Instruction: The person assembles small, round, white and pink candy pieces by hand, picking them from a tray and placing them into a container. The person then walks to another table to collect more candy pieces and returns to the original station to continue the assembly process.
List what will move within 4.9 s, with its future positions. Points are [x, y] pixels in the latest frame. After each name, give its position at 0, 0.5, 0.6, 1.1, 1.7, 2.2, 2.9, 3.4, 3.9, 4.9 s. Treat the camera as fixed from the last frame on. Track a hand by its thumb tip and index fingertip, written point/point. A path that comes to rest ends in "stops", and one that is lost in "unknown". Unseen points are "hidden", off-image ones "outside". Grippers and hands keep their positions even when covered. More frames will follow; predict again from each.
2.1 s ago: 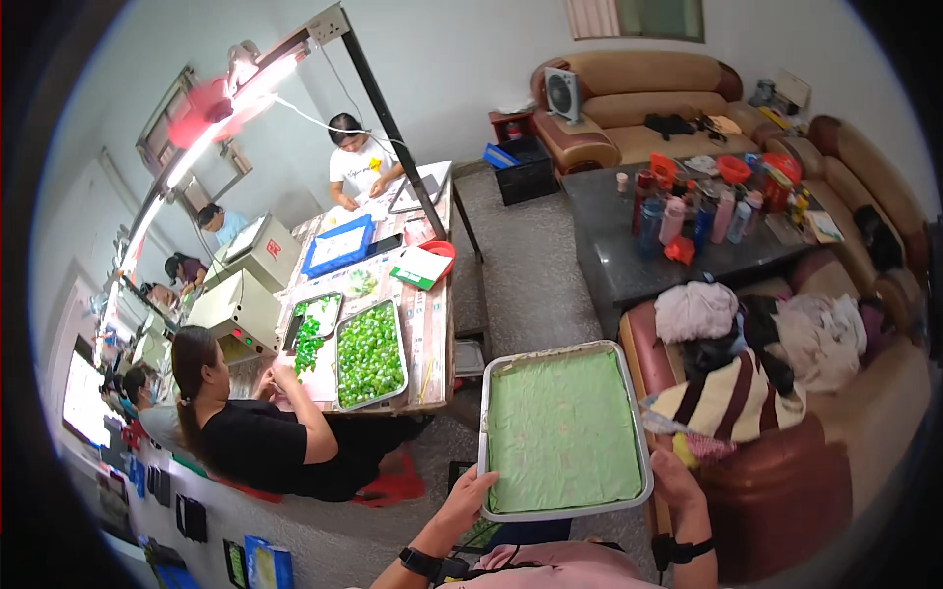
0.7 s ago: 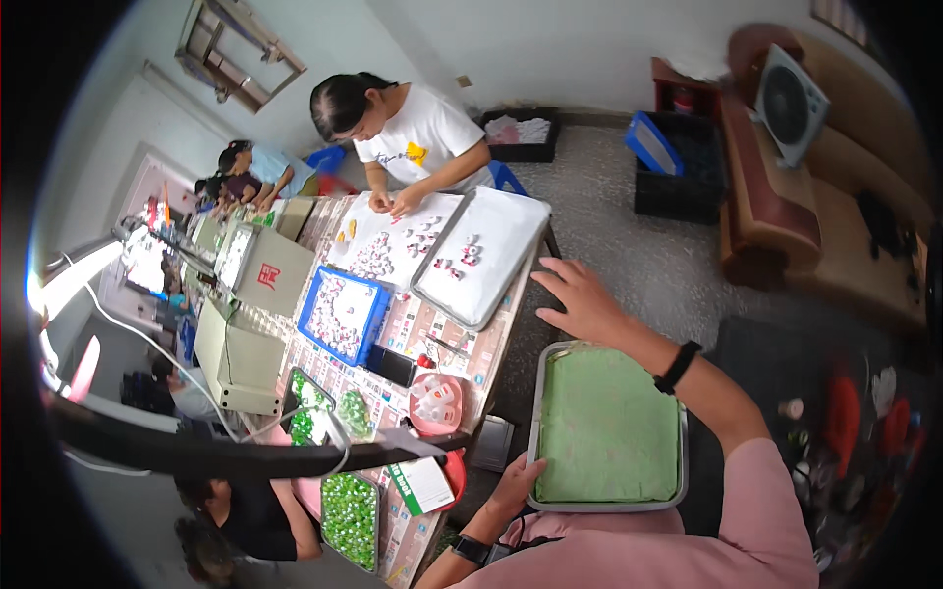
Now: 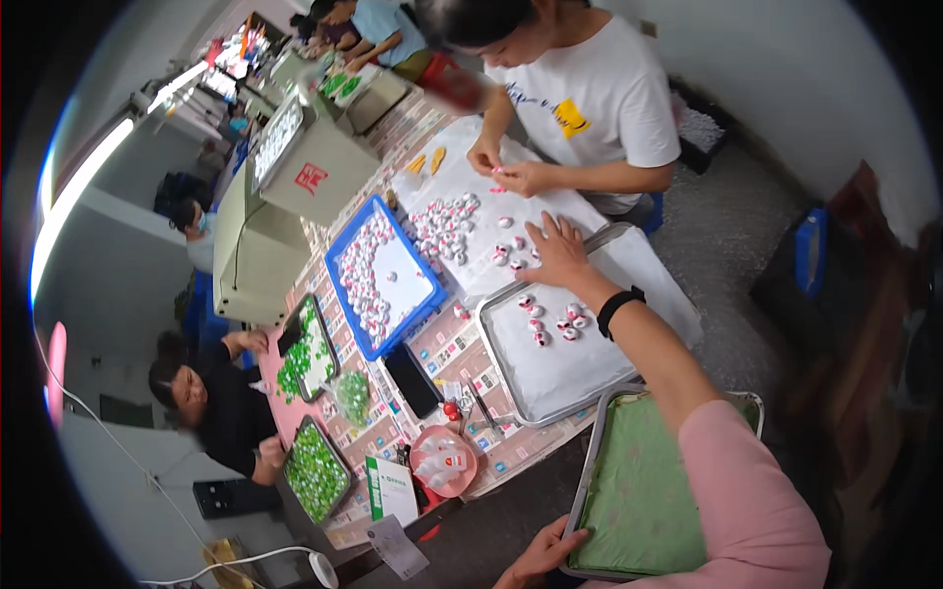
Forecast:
metal tray with green liner: [648, 486] [630, 494] [625, 492] [545, 459] [550, 429] [548, 424] [551, 418] [558, 416] stops
small handful of white and pink candies: [514, 250] [498, 255] [501, 252] [509, 241] [522, 379] [543, 400] [549, 394] [558, 390] [556, 393] [569, 391]
left hand: [584, 533]/[591, 524] [583, 562]/[580, 549] [575, 565]/[573, 553] [536, 541]/[537, 530] [550, 505]/[544, 495] [553, 502]/[544, 490] stops
right hand: [522, 280]/[528, 227] [500, 272]/[490, 241] [501, 267]/[495, 248] [503, 248]/[508, 234] [523, 390]/[519, 374] [535, 387]/[524, 374] [564, 369]/[548, 362] [560, 371]/[544, 359] [576, 370]/[561, 355] [589, 363]/[571, 348]

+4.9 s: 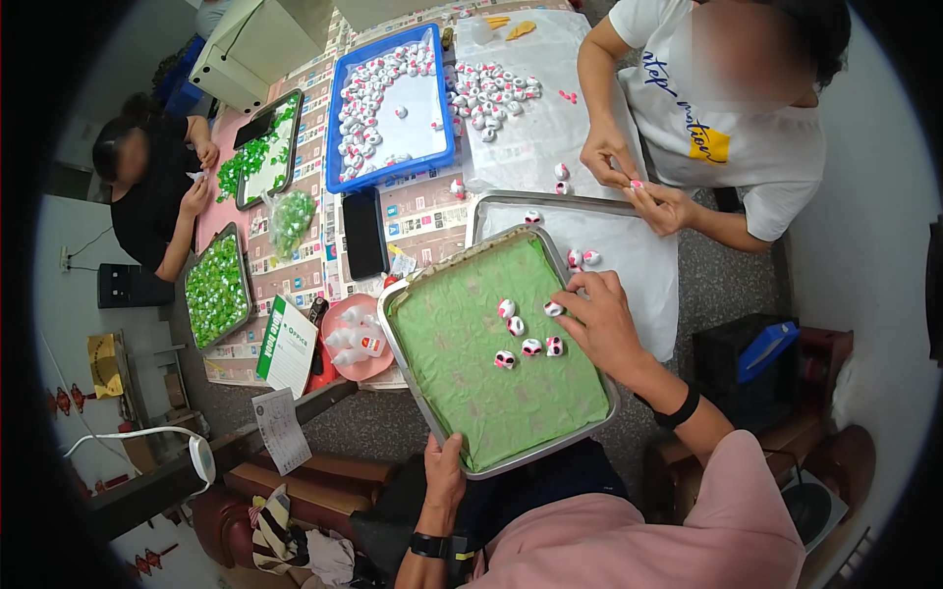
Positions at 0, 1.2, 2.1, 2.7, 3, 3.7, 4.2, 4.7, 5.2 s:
metal tray with green liner: [498, 352] [505, 359] [491, 359] [491, 355] [492, 353] [486, 357] [474, 364] [466, 377] [463, 377]
small handful of white and pink candies: [525, 333] [544, 351] [525, 344] [528, 352] [532, 353] [513, 353] [498, 358] [491, 371] [489, 370]
large handful of white and pink candies: [572, 255] [572, 255] [572, 255] [572, 255] [572, 255] [572, 255] [572, 255] [564, 257] [536, 248]
left hand: [459, 436]/[455, 416] [465, 437]/[462, 420] [454, 436]/[450, 417] [456, 437]/[453, 417] [456, 436]/[451, 417] [445, 438]/[439, 418] [438, 448]/[430, 425] [434, 460]/[428, 439] [432, 460]/[424, 439]
right hand: [566, 323]/[561, 300] [562, 334]/[548, 318] [589, 357]/[585, 345] [559, 365]/[555, 349] [573, 368]/[569, 351] [583, 349]/[576, 333] [612, 273]/[615, 238] [578, 290]/[581, 237] [522, 276]/[520, 240]

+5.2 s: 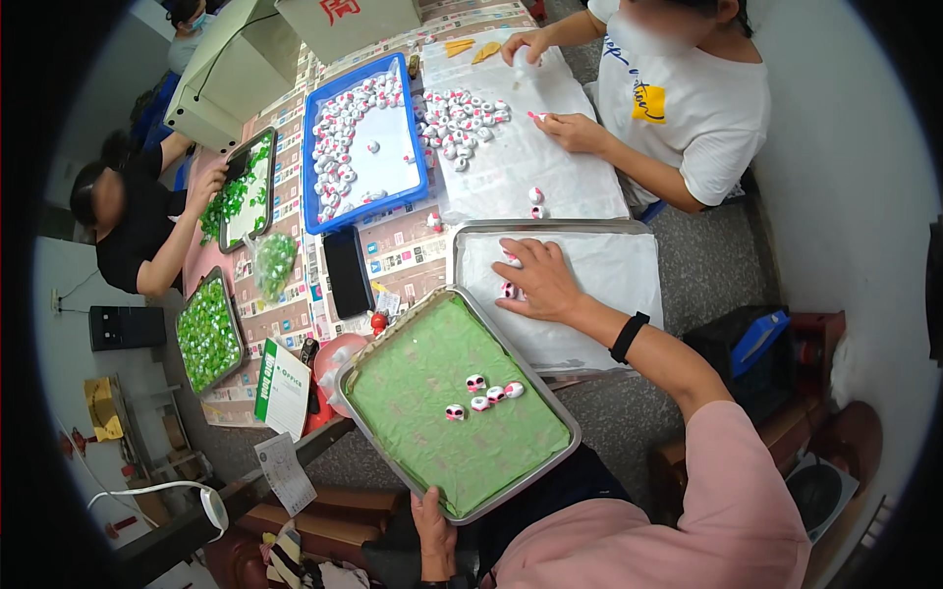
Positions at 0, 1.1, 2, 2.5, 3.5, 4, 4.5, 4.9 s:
metal tray with green liner: [457, 405] [471, 387] [455, 411] [464, 408] [448, 475] [375, 510] [286, 503] [230, 495]
small handful of white and pink candies: [482, 396] [481, 391] [485, 408] [501, 406] hidden hidden hidden hidden
large handful of white and pink candies: [514, 280] [472, 369] [475, 376] [480, 378] hidden hidden hidden hidden
left hand: [435, 488]/[425, 468] [444, 468]/[440, 452] [435, 491]/[426, 472] [446, 491]/[437, 472] [442, 535]/[439, 520] [398, 557]/[393, 546] [316, 548]/[315, 540] [252, 536]/[251, 528]
right hand: [505, 303]/[500, 267] [474, 386]/[456, 360] [524, 323]/[514, 309] [506, 255]/[510, 227] [442, 488]/[420, 485] [371, 522]/[353, 520] [268, 514]/[251, 508] [206, 498]/[199, 494]

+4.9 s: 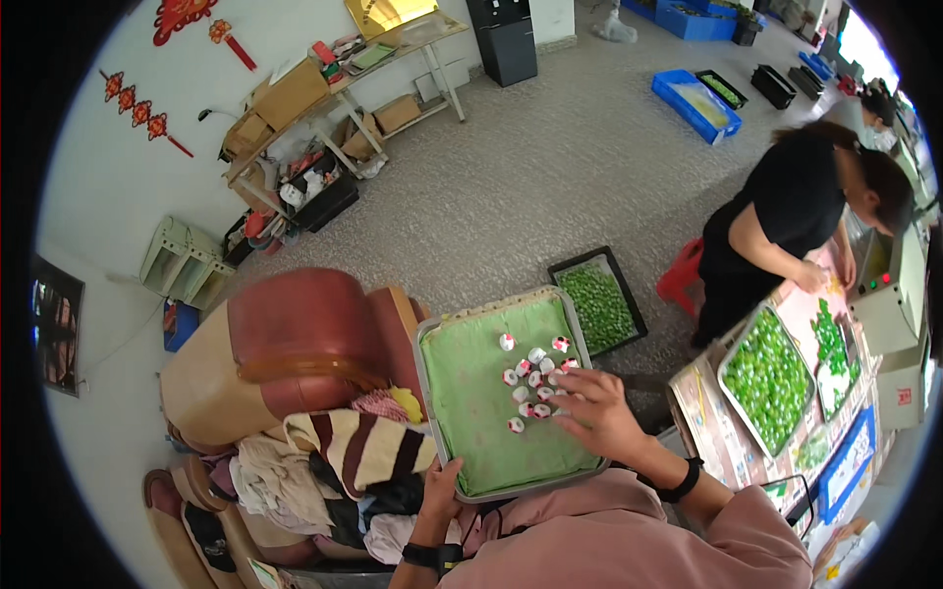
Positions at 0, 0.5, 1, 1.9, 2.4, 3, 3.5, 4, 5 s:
metal tray with green liner: [508, 395] [469, 198] [523, 104] [660, 27] [734, 51] [766, 52] [791, 59] [796, 54] [826, 67]
left hand: [459, 460]/[461, 444] [403, 239]/[410, 234] [467, 105]/[472, 109] [621, 17]/[623, 18] [709, 35]/[708, 41] [750, 38]/[747, 44] [779, 47]/[775, 49] [786, 44]/[784, 47] [817, 56]/[816, 59]
right hand: [561, 423]/[558, 403] [587, 216]/[585, 213] [591, 122]/[591, 125] [623, 209]/[619, 218] [751, 143]/[750, 149] [793, 107]/[792, 111] [816, 112]/[815, 116] [822, 93]/[821, 96] [841, 80]/[840, 81]

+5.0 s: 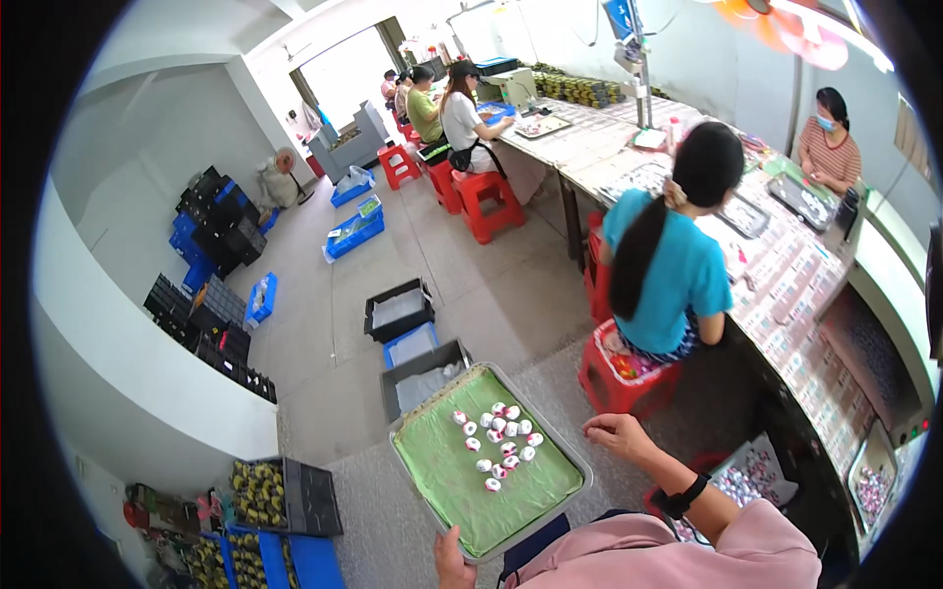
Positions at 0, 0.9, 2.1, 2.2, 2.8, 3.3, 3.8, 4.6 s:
metal tray with green liner: [491, 461] [518, 199] [559, 144] [561, 141] [563, 128] [543, 106] [560, 109] [547, 135]
metal tray with yellow liner: [542, 127] [542, 127] [542, 127] [542, 127] [542, 127] [542, 127] [535, 130] [512, 160]
left hand: [450, 526]/[457, 517] [483, 226]/[487, 228] [530, 160]/[537, 160] [532, 160]/[538, 160] [539, 155]/[545, 157] [539, 168]/[538, 173] [535, 162]/[536, 166] [493, 204]/[499, 208]
right hand: [590, 432]/[585, 431] [553, 211]/[554, 211] [569, 149]/[573, 150] [568, 144]/[571, 145] [564, 120]/[569, 121] [547, 105]/[554, 102] [562, 108]/[571, 105] [540, 148]/[546, 151]

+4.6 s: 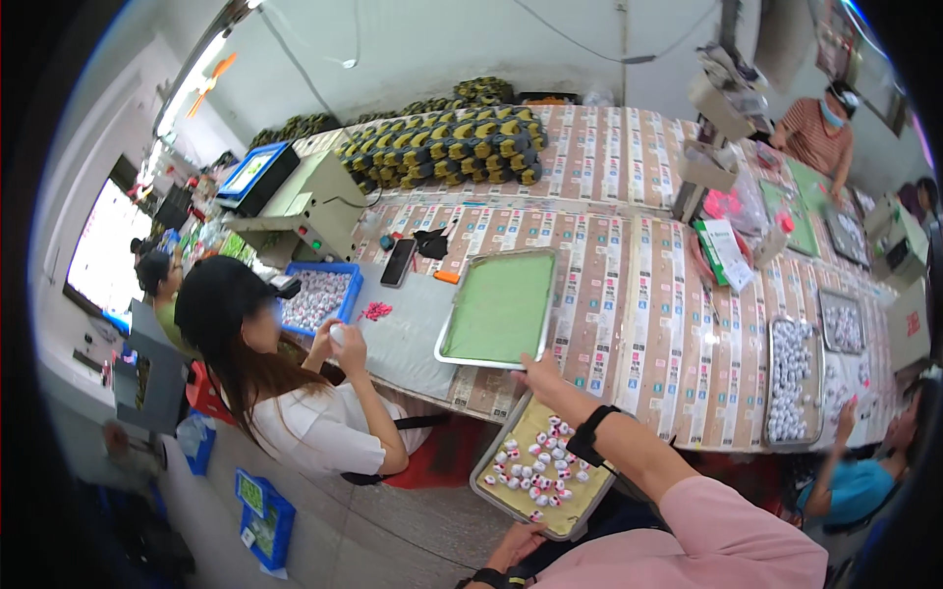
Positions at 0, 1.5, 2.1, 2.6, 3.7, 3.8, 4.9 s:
metal tray with yellow liner: [545, 465] outside hidden hidden hidden hidden hidden
left hand: [545, 522]/[546, 510] [733, 584]/[735, 579] [824, 557]/[822, 553] [864, 519]/[865, 511] unknown
right hand: [522, 355]/[528, 348] outside outside outside [908, 441]/[906, 436] [909, 436]/[906, 431] [883, 489]/[880, 485]

